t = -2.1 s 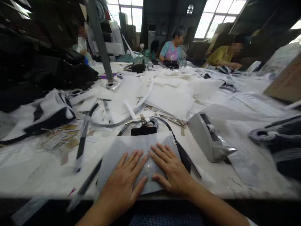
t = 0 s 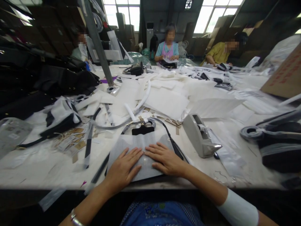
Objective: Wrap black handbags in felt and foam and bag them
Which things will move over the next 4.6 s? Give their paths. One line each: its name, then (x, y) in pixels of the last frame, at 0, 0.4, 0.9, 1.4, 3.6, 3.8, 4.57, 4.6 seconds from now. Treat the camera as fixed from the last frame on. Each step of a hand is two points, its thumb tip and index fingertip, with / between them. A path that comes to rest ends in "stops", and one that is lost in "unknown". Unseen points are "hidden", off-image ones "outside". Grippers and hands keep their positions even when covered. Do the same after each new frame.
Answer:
thin grey-white felt sheet: (141, 157) (142, 157) (144, 157) (143, 157) (143, 148) (142, 146) stops
left hand: (139, 166)/(144, 152) (138, 170)/(145, 157) (138, 172)/(145, 162) (139, 170)/(145, 163) (137, 154)/(135, 144) (137, 149)/(135, 143) (133, 136)/(134, 139) (133, 136)/(134, 138)
right hand: (152, 165)/(144, 152) (155, 170)/(146, 156) (155, 169)/(147, 162) (152, 168)/(145, 159) (152, 146)/(150, 140) (152, 144)/(150, 139) (153, 137)/(155, 141) (154, 137)/(155, 141)

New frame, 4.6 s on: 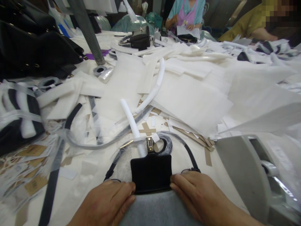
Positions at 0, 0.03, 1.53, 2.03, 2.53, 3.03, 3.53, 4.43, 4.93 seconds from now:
black handbag with gold clasp: (151, 191) (151, 191) (151, 191) (151, 191) (154, 195) (153, 201) (155, 207) (152, 207) (153, 199)
thin grey-white felt sheet: (151, 211) (152, 211) (153, 214) outside outside outside outside stops
left hand: (133, 198)/(135, 193) (133, 196)/(136, 191) (134, 210)/(144, 189) outside/(156, 209) outside/(155, 204) outside/(156, 213) outside outside outside
right hand: (174, 184)/(175, 191) (174, 183)/(175, 190) (169, 190)/(168, 175) (166, 198)/(167, 173) (153, 161)/(155, 156) outside outside outside outside

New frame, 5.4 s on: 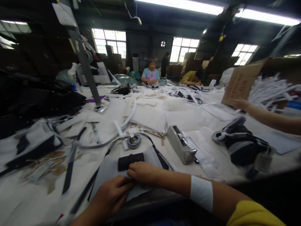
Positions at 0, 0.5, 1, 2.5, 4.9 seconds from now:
right hand: (131, 178)/(131, 177) (132, 178)/(131, 177) (132, 176)/(133, 176) (132, 179)/(132, 177) (124, 109)/(126, 107)

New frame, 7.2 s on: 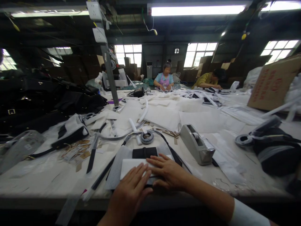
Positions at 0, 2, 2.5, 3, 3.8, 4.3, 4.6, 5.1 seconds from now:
thin grey-white felt sheet: (120, 166) hidden (126, 161) (125, 161) (122, 162) (122, 162) (122, 162) (117, 166)
folded white foam pad: (140, 171) hidden (154, 161) (153, 164) (146, 166) (147, 164) (146, 165) (143, 163)
rolled white foam sheet: hidden (153, 197) (145, 183) (158, 176) hidden hidden hidden hidden
right hand: (153, 188)/(145, 168) (177, 180)/(173, 177) (156, 180)/(152, 179) (153, 187)/(146, 179) (174, 178)/(165, 171) (174, 178)/(167, 171) (174, 179)/(165, 170) (172, 173)/(164, 166)

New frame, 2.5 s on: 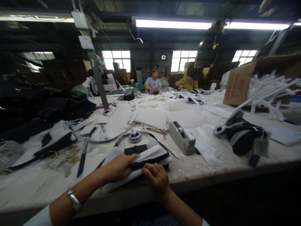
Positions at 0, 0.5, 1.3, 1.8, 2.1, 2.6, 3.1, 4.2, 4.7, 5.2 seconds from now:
black handbag with gold clasp: (137, 161) (138, 161) (136, 159) (136, 159) (136, 159) (134, 160) (132, 159) (133, 156) stops
thin grey-white felt sheet: (118, 157) (117, 158) (113, 159) (113, 159) (113, 159) (109, 163) (106, 162) (116, 150) stops
folded white foam pad: (143, 155) (143, 157) (137, 161) (137, 158) (137, 159) (134, 158) (132, 155) hidden hidden hidden
rolled white foam sheet: (136, 175) (148, 167) hidden hidden hidden hidden hidden hidden hidden hidden
translucent wrapping strip: hidden hidden hidden hidden hidden hidden hidden (205, 147) (209, 151) (209, 160)
left hand: (129, 168)/(141, 155) (132, 172)/(140, 155) (129, 176)/(143, 159) (144, 169)/(155, 157) (145, 169)/(154, 157) (153, 173)/(153, 155) (147, 167)/(150, 153) unknown
right hand: (146, 171)/(142, 170) (144, 177)/(137, 171) (162, 167)/(154, 162) (162, 167)/(155, 162) (162, 168)/(154, 161) (161, 163)/(153, 158) (161, 162)/(152, 155) (200, 142)/(201, 140) (206, 142)/(208, 147) (208, 156)/(206, 146)

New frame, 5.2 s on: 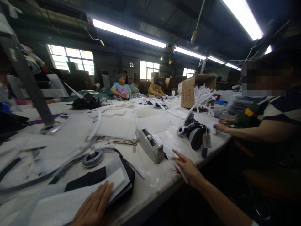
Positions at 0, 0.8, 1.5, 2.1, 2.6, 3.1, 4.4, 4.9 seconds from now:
black handbag with gold clasp: (89, 191) (65, 200) (62, 205) (55, 204) (50, 205) (62, 184) (65, 200) (84, 196)
thin grey-white felt sheet: (52, 193) (21, 216) outside outside outside (56, 171) outside outside
folded white foam pad: hidden (43, 210) (34, 211) (30, 209) (22, 212) hidden (35, 210) (70, 199)
rolled white foam sheet: hidden (102, 175) (94, 178) (90, 178) (84, 180) (66, 179) (97, 184) hidden
translucent wrapping strip: (176, 163) (132, 178) (128, 192) (117, 182) (119, 206) (125, 187) hidden hidden
right hand: (175, 160)/(172, 150) (123, 205)/(114, 194) (124, 163)/(127, 163) (116, 194)/(117, 174) (126, 158)/(122, 160) (100, 149)/(96, 146) unknown

